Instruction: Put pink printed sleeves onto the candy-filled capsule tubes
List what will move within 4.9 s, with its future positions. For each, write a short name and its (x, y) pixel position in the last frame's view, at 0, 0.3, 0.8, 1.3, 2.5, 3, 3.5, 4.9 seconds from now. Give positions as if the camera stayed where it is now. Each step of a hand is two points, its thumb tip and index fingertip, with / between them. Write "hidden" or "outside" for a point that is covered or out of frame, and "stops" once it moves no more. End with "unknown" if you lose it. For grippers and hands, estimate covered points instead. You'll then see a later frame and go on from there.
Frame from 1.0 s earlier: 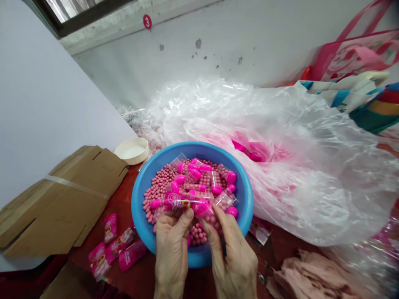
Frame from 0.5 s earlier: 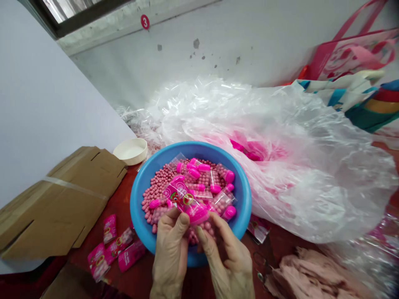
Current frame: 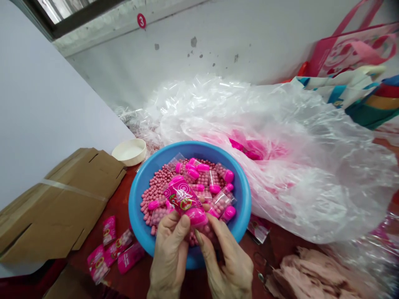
pink printed sleeve: (182, 196) (182, 205) (176, 206) (184, 207) (187, 204) (184, 215) (193, 211) (196, 196)
candy-filled tube with pink cap: (202, 228) (203, 232) (194, 237) (199, 239) (204, 233) (203, 240) (208, 239) (204, 236)
left hand: (193, 214)/(189, 212) (193, 218)/(198, 210) (182, 217)/(197, 211) (197, 224)/(202, 226) (196, 219)/(205, 228) (189, 222)/(208, 232) (193, 227)/(202, 228) (199, 216)/(198, 232)
right hand: (203, 236)/(208, 213) (204, 241)/(211, 218) (193, 246)/(190, 214) (198, 245)/(196, 214) (205, 247)/(201, 217) (207, 249)/(199, 215) (211, 251)/(200, 219) (220, 227)/(208, 219)

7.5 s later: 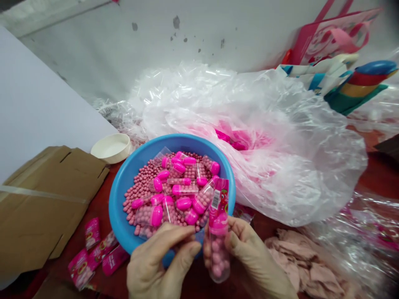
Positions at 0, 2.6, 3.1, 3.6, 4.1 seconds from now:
pink printed sleeve: (219, 202) (293, 276) (247, 222) (230, 219) (224, 224)
candy-filled tube with pink cap: (219, 249) hidden hidden hidden (282, 248)
left hand: (199, 238)/(198, 234) (267, 269)/(283, 281) (245, 215)/(254, 238) (227, 214)/(237, 216) (227, 225)/(218, 224)

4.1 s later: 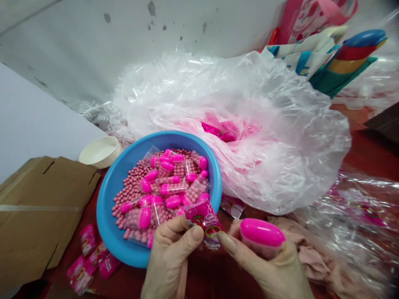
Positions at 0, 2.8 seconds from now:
pink printed sleeve: (204, 222) (218, 220)
candy-filled tube with pink cap: (261, 241) (234, 250)
left hand: (205, 223)/(199, 223) (237, 242)/(232, 223)
right hand: (219, 234)/(230, 252) (227, 256)/(198, 239)

